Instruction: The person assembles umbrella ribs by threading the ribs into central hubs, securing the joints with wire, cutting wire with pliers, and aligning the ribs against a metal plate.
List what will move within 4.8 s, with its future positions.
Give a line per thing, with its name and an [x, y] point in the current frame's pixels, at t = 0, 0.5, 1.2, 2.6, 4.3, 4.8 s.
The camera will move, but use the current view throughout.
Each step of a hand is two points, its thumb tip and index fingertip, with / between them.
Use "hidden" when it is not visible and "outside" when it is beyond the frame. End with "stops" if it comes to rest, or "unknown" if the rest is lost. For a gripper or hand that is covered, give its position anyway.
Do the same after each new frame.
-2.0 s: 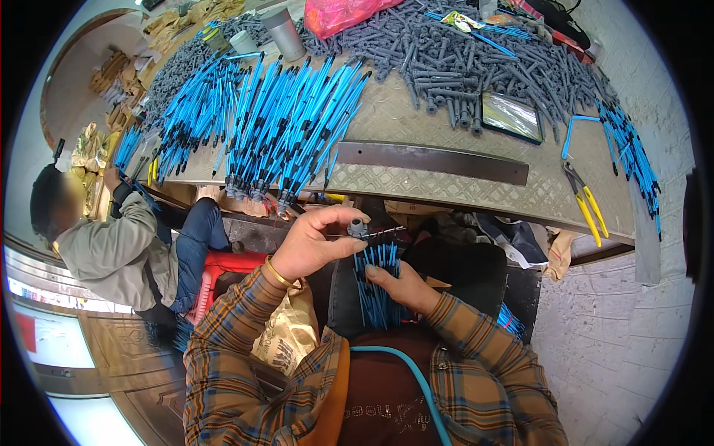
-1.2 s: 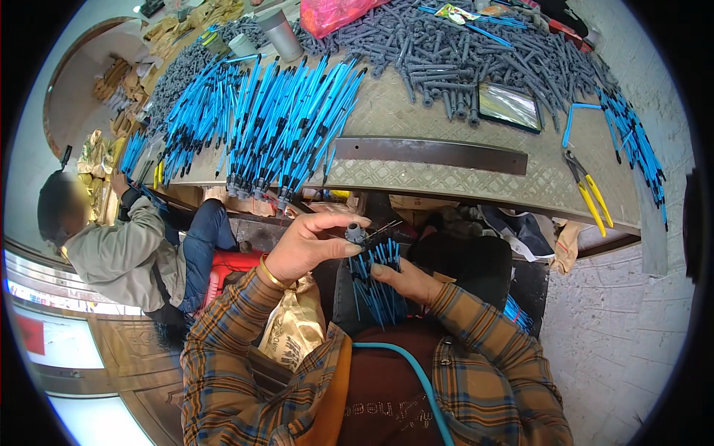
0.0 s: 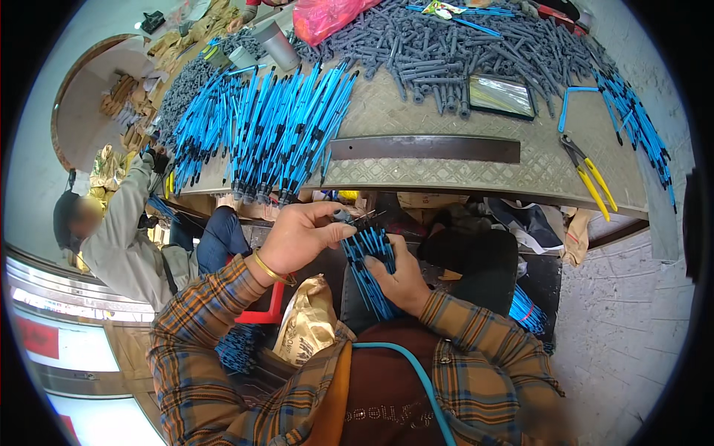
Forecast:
blue umbrella rib bundle with gray hub: [366, 256] [365, 261] [369, 261] [376, 260] [382, 263] [381, 265]
left hand: [352, 234]/[356, 214] [342, 244]/[352, 220] [350, 242]/[362, 221] [366, 245]/[372, 229] [370, 246]/[377, 231] unknown
right hand: [367, 259]/[373, 245] [374, 260]/[364, 249] [372, 265]/[379, 253] [378, 263]/[379, 261] [395, 254]/[395, 228] [392, 259]/[393, 226]

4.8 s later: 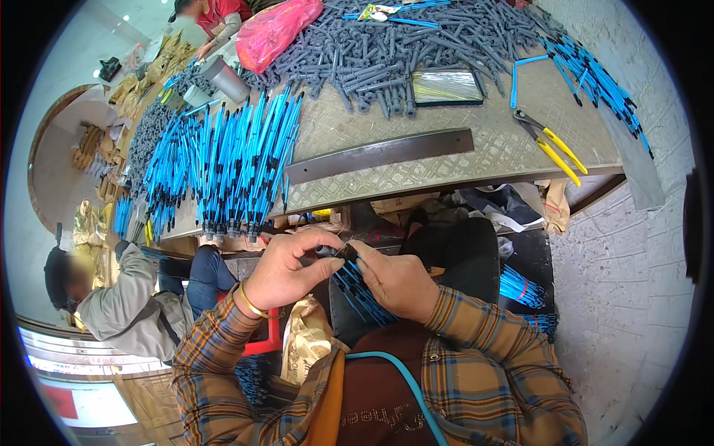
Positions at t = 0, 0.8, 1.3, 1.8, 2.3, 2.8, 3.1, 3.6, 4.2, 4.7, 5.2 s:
blue umbrella rib bundle with gray hub: [353, 279] [351, 278] [351, 279] [350, 273] [348, 272] [342, 274] [315, 285] [301, 317] [342, 297] [343, 288] [355, 298]
yellow-handled pliers: [546, 142] [546, 142] [546, 142] [546, 142] [546, 142] [546, 142] [546, 142] [541, 139] [391, 234] [377, 238] [390, 238]
right hand: [362, 270]/[357, 239] [363, 279]/[361, 254] [361, 276]/[357, 269] [362, 274]/[364, 267] [359, 274]/[363, 262] [350, 282]/[354, 266] [336, 296]/[337, 273] [543, 155]/[549, 138] [429, 231]/[412, 221] [413, 237]/[394, 226] [421, 227]/[410, 224]

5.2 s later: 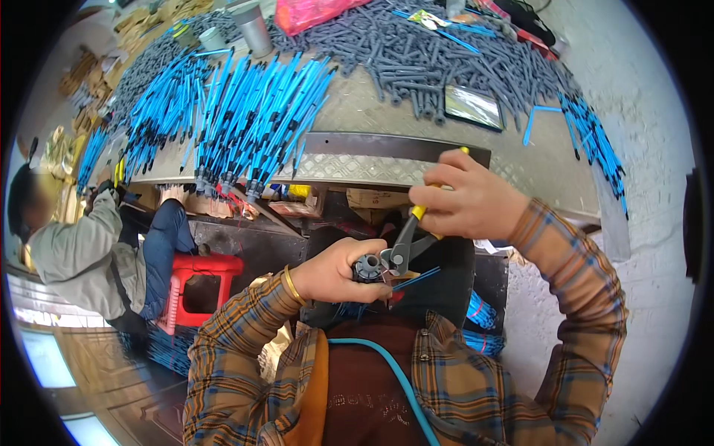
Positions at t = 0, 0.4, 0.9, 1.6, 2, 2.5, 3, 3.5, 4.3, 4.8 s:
yellow-handled pliers: [417, 229] [420, 227] [430, 263] [430, 263] [426, 261] [427, 269] [427, 303] [416, 302] [418, 282] [420, 294]
left hand: [385, 295]/[383, 279] [382, 294]/[382, 283] [382, 271]/[371, 260] [379, 279]/[372, 265] [381, 267]/[372, 253] [373, 287]/[367, 270] [381, 313]/[387, 275] [376, 307]/[383, 270] [382, 291]/[385, 256] [387, 295]/[393, 261]
right hand: [439, 226]/[434, 220] [435, 231]/[430, 223] [434, 294]/[426, 271] [437, 293]/[428, 271] [432, 294]/[428, 273] [435, 299]/[432, 283] [434, 313]/[415, 338] [429, 329]/[396, 320] [437, 324]/[407, 305] [435, 317]/[406, 314]

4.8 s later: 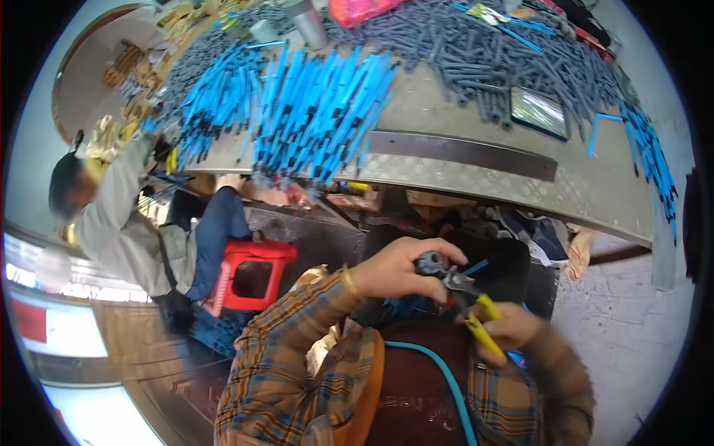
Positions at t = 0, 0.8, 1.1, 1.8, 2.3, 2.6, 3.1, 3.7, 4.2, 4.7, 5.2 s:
blue umbrella rib bundle with gray hub: [419, 281] [418, 277] [413, 280] [430, 282] [428, 287] [427, 289] [420, 282] [419, 281] [405, 276] [401, 262] [395, 259]
yellow-handled pliers: [475, 310] [464, 285] [457, 304] [473, 313] [484, 306] [486, 305] [486, 288] [475, 275] [461, 287] [455, 263] [411, 218]
left hand: [442, 307]/[452, 272] [431, 300]/[439, 263] [425, 298]/[435, 263] [448, 317]/[463, 277] [449, 310]/[462, 285] [449, 305]/[456, 284] [444, 289]/[449, 268] [441, 286]/[453, 248] [416, 280]/[425, 250] [414, 256]/[410, 227] [415, 249]/[406, 225]
right hand: [486, 333]/[457, 324] [479, 338]/[465, 300] [486, 336]/[467, 294] [495, 327]/[483, 343] [505, 320]/[494, 326] [497, 323]/[488, 325] [503, 314]/[504, 304] [493, 300]/[503, 284] [475, 316]/[466, 310] [454, 310]/[446, 290] [405, 252]/[407, 230]

